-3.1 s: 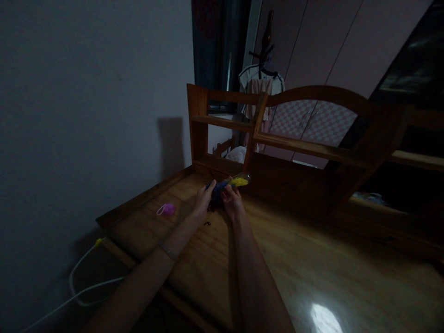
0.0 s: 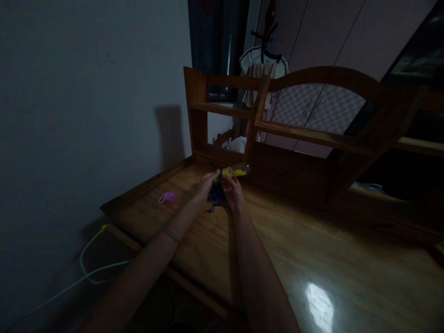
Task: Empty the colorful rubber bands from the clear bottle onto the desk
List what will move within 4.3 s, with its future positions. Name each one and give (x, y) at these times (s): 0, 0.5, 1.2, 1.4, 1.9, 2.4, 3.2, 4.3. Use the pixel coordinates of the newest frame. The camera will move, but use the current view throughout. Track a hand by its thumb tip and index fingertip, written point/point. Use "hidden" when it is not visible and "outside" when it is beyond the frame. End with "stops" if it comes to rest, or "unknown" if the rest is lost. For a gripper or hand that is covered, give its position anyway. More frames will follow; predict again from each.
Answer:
left hand: (219, 171)/(223, 175) (220, 172)/(220, 178) (217, 173)/(220, 172) (219, 175)/(220, 173) (220, 179)/(220, 172) (222, 178)/(220, 175) (213, 180)/(216, 173) (217, 174)/(224, 173)

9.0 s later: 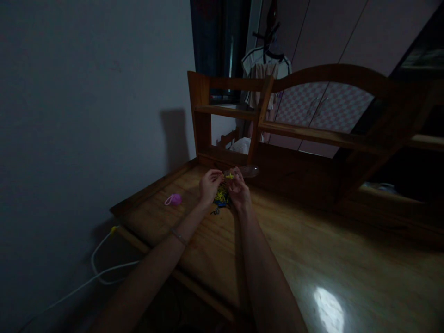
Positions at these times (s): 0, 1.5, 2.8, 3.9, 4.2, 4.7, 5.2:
left hand: (223, 176)/(222, 173) (219, 181)/(222, 174) (223, 177)/(220, 175) (223, 169)/(230, 169) (216, 168)/(228, 171) (217, 169)/(227, 173) (229, 177)/(232, 178)

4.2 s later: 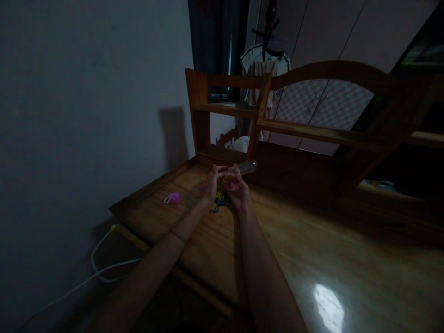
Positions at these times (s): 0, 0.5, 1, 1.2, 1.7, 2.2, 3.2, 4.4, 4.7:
clear plastic bottle: (242, 168) (243, 170) (244, 171) (243, 171) (244, 171) (243, 171) (244, 175) (245, 213) (178, 192)
left hand: (215, 166)/(227, 169) (216, 167)/(226, 171) (228, 176)/(231, 177) (229, 175)/(231, 176) (223, 173)/(222, 171) (222, 174)/(221, 172) (211, 177)/(217, 172) (210, 172)/(215, 169) (164, 160)/(171, 155)
right hand: (236, 175)/(236, 166) (238, 174)/(238, 166) (240, 174)/(240, 168) (240, 174)/(239, 168) (241, 174)/(239, 169) (241, 174)/(239, 169) (240, 174)/(241, 171) (238, 224)/(243, 196) (174, 209)/(179, 182)

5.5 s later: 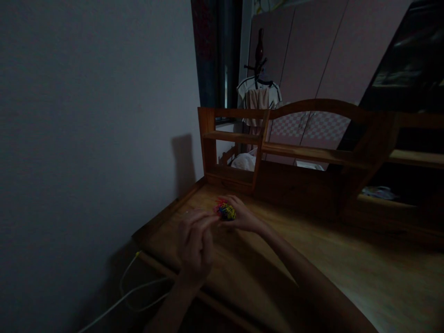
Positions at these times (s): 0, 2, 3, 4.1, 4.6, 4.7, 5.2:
left hand: (210, 222)/(218, 213) (230, 208)/(233, 203) (223, 198)/(224, 195) (224, 203)/(228, 198) (226, 203)/(231, 200) (224, 202)/(229, 200) (211, 199)/(212, 192)
right hand: (220, 229)/(220, 197) (237, 209)/(231, 203) (239, 207)/(228, 204) (234, 201)/(231, 201) (236, 220)/(230, 210) (235, 218)/(230, 211) (229, 203)/(230, 198)

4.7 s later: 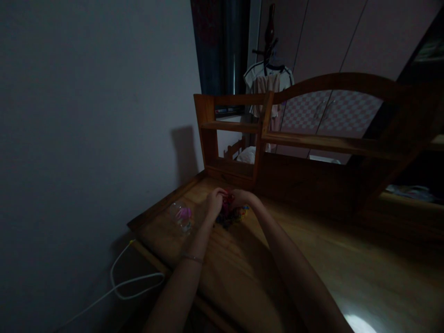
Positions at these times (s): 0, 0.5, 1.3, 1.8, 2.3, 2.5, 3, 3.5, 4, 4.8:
left hand: (221, 196)/(227, 194) (208, 193)/(210, 186) (208, 191)/(207, 185) (207, 190)/(207, 184) (221, 197)/(220, 195) (220, 197)/(224, 195) (214, 196)/(220, 196) (213, 194)/(218, 194) (214, 194)/(219, 195) (211, 192)/(216, 192)
right hand: (231, 213)/(228, 206) (226, 197)/(227, 192) (226, 215)/(222, 204) (228, 211)/(222, 203) (240, 219)/(229, 192) (231, 210)/(225, 192) (230, 191)/(225, 192) (225, 195)/(228, 198) (222, 222)/(221, 210) (237, 217)/(230, 197)

